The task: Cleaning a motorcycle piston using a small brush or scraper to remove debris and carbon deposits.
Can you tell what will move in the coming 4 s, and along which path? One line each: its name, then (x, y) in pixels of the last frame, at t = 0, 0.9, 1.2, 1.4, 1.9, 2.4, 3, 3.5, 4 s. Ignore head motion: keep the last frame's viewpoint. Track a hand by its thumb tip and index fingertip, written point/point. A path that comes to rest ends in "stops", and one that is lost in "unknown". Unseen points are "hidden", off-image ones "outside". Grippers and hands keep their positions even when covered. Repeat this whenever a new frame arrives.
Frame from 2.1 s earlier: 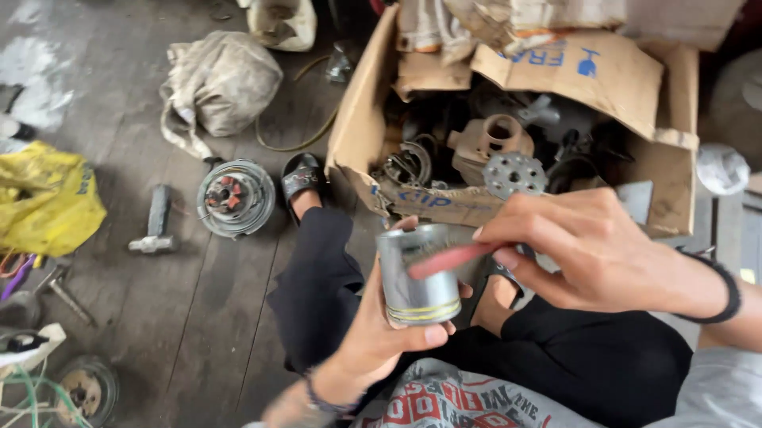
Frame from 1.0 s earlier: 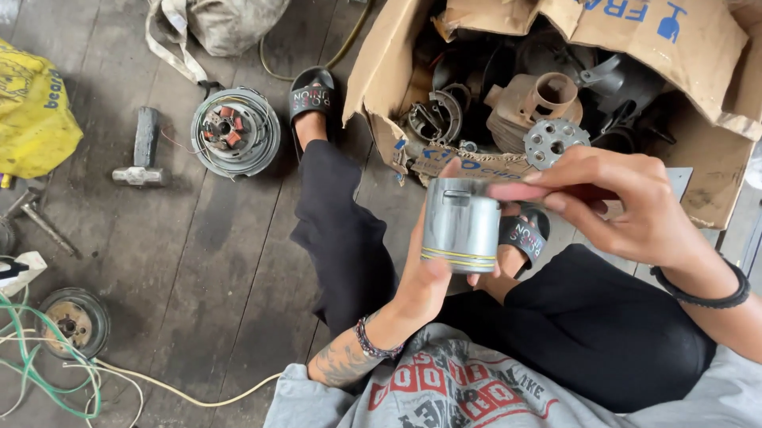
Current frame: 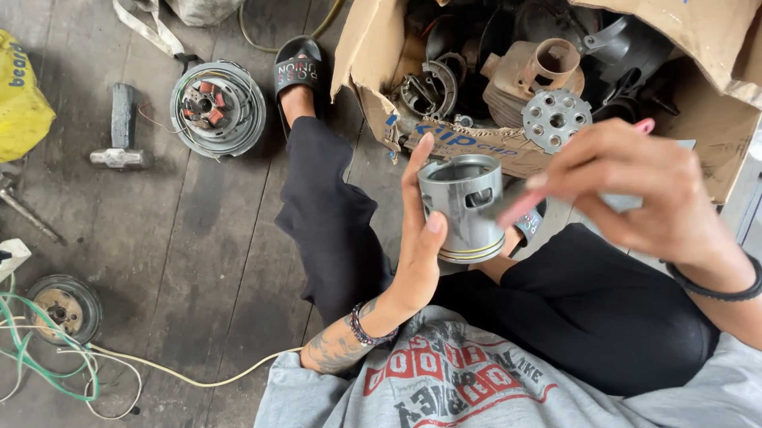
silver metal piston: (463, 209) (469, 218) (464, 215) (462, 218) (468, 218) (464, 228) (447, 228) (470, 231) (472, 230)
small red-handled brush: (530, 200) (545, 192) (545, 175) (514, 244) (544, 174) (514, 264) (499, 257) (541, 209) (531, 248)
left hand: (442, 214)/(424, 142) (444, 222)/(440, 149) (441, 219)/(442, 148) (442, 223)/(440, 147) (444, 221)/(448, 151) (439, 232)/(442, 160) (427, 233)/(429, 160) (449, 230)/(453, 160) (465, 248)/(455, 163)
right hand: (561, 193)/(539, 189) (570, 185)/(551, 186) (569, 180)/(552, 182) (552, 221)/(528, 226) (559, 183)/(552, 176) (544, 257)/(520, 241) (536, 252)/(514, 238) (567, 211)/(554, 198) (561, 234)/(555, 227)

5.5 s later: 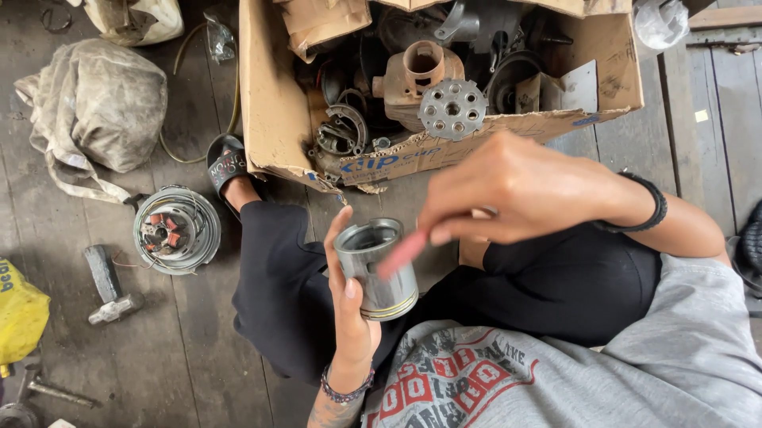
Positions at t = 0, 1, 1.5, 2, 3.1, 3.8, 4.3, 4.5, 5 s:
silver metal piston: (377, 270) (377, 270) (386, 267) (391, 264) (389, 262) (378, 267) (381, 263) (377, 258) (361, 249)
small red-handled brush: (414, 244) (426, 275) (416, 248) (433, 277) (443, 230) (443, 284) (460, 210) (447, 258) (443, 232)
left hand: (359, 278)/(346, 209) (360, 280)/(348, 212) (370, 279)/(354, 210) (376, 275)/(360, 212) (430, 303)/(339, 215) (434, 312)/(337, 223) (421, 302)/(346, 216) (426, 286)/(334, 216) (410, 266)/(314, 232)
right hand: (441, 237)/(437, 229) (450, 258)/(444, 255) (447, 251)/(440, 244) (451, 262)/(436, 265) (447, 229)/(455, 227) (460, 270)/(445, 258) (464, 227)/(458, 204) (458, 257)/(450, 240) (458, 226)/(453, 210)

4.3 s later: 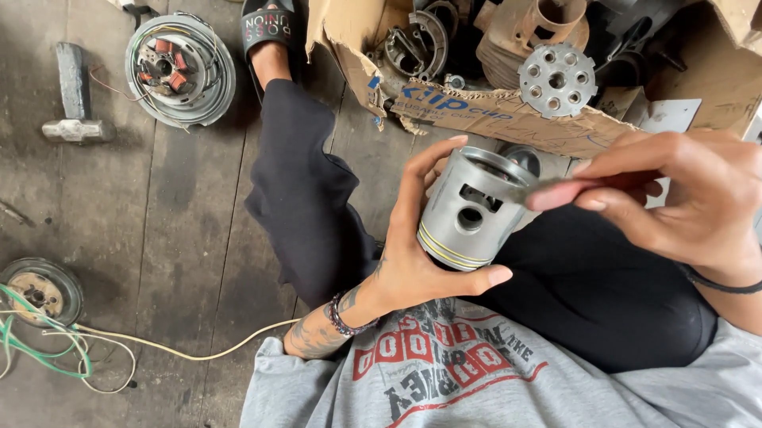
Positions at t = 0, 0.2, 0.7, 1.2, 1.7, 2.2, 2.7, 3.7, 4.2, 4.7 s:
silver metal piston: (474, 210) (475, 203) (459, 186) (450, 186) (472, 191) (472, 188) (481, 196) (477, 194) (475, 203) (477, 203)
small red-handled brush: (577, 188) (531, 233) (535, 204) (519, 216) (534, 216) (545, 190) (526, 229) (532, 228) (558, 199) (531, 228)
left hand: (501, 268)/(457, 142) (512, 254)/(450, 135) (497, 226)/(423, 144) (494, 224)/(413, 153) (500, 240)/(432, 135) (504, 237)/(440, 134) (509, 246)/(456, 141) (506, 241)/(443, 130) (495, 255)/(453, 138) (504, 251)/(455, 138)
right hand: (568, 209)/(583, 181) (543, 236)/(547, 215) (555, 204)/(564, 186) (533, 226)/(540, 211) (547, 206)/(559, 190) (555, 192)/(567, 176) (542, 225)/(548, 207) (555, 221)/(566, 202) (565, 208)/(585, 186) (551, 232)/(559, 212)

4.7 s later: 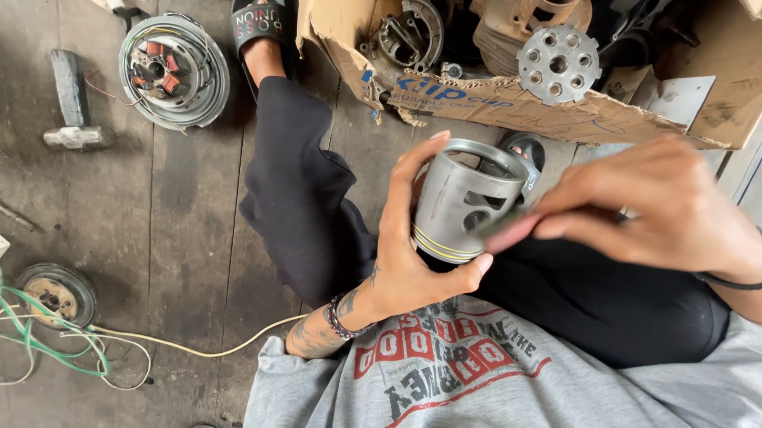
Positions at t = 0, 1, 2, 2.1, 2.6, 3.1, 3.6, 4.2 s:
silver metal piston: (467, 202) (458, 204) (385, 188) (387, 201) (398, 186) (404, 189) (410, 194) (403, 194)
small red-handled brush: (526, 225) (548, 109) (457, 187) (457, 161) (452, 157) (423, 227) (437, 167) (440, 227)
left hand: (497, 250)/(441, 137) (457, 259)/(434, 133) (376, 222)/(389, 122) (383, 238)/(395, 129) (383, 202)/(392, 117) (385, 201)/(401, 120) (376, 198)/(408, 121) (366, 189)/(407, 122)
right hand: (547, 228)/(553, 207) (564, 106)/(574, 94) (445, 179)/(421, 118) (461, 178)/(431, 124) (499, 183)/(445, 157) (537, 220)/(419, 217) (540, 178)/(430, 162) (540, 212)/(442, 209)

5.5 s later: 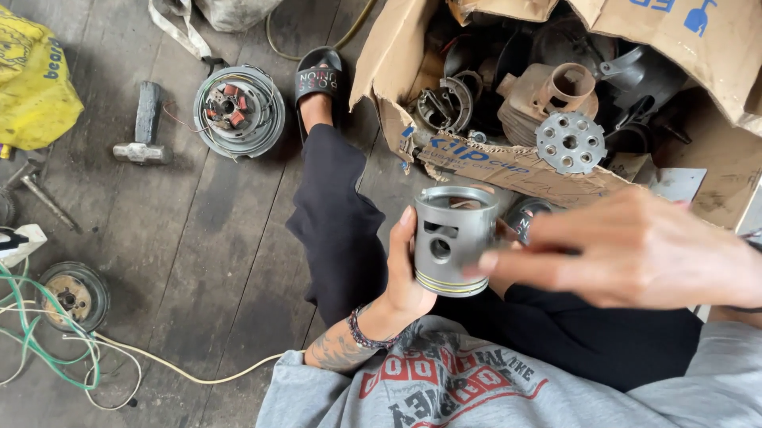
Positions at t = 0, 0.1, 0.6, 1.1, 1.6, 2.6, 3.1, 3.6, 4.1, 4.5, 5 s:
silver metal piston: (455, 241) (453, 241) (460, 230) (460, 239) (459, 226) (436, 229) (450, 234) (467, 236) (471, 249) (477, 246) (487, 254)
small red-handled brush: (506, 259) (511, 274) (498, 217) (501, 214) (502, 207) (544, 220) (532, 234) (523, 247) (514, 258) (497, 294) (523, 267)
left hand: (407, 214)/(467, 209) (406, 210)/(475, 203) (415, 210)/(463, 200) (420, 214)/(475, 206) (431, 214)/(462, 174) (413, 215)/(447, 186) (421, 216)/(463, 192) (443, 224)/(480, 201) (447, 235)/(483, 206) (453, 231)/(490, 208) (465, 237)/(510, 216)
right hand: (554, 254)/(496, 254) (546, 272)/(487, 274) (565, 220)/(506, 210) (554, 215)/(511, 200) (563, 217)/(511, 197) (609, 221)/(571, 219) outside/(719, 226) (746, 294)/(698, 246) (542, 268)/(516, 261) (553, 297)/(514, 285) (558, 278)/(536, 269)

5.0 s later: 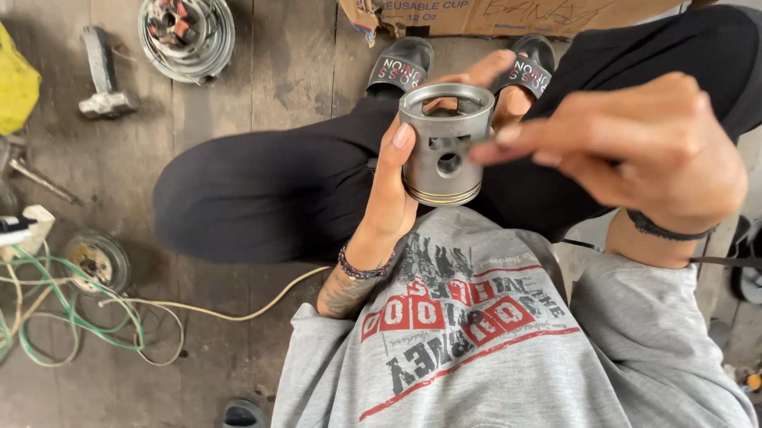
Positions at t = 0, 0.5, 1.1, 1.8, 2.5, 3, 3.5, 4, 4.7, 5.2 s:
silver metal piston: (444, 145) (456, 152) (435, 114) (529, 83) (474, 89) (436, 104) (435, 102) (476, 93) (480, 66) (518, 65)
small red-handled brush: (498, 151) (533, 165) (504, 52) outside (647, 2) (602, 26) (693, 12) (656, 34) outside outside
left hand: (412, 130)/(465, 84) (432, 131)/(479, 94) (398, 97)/(449, 77) (513, 57)/(552, 13) (414, 84)/(471, 27) (377, 101)/(431, 26) (383, 95)/(438, 18) (418, 89)/(465, 33) (417, 45)/outside (465, 50)/(531, 15)
right hand: (546, 154)/(513, 149) (592, 171)/(541, 148) (486, 63)/(466, 14) outside/(740, 70) (569, 39)/(543, 13) (584, 37)/(562, 30) (647, 24)/outside (644, 44)/outside outside outside

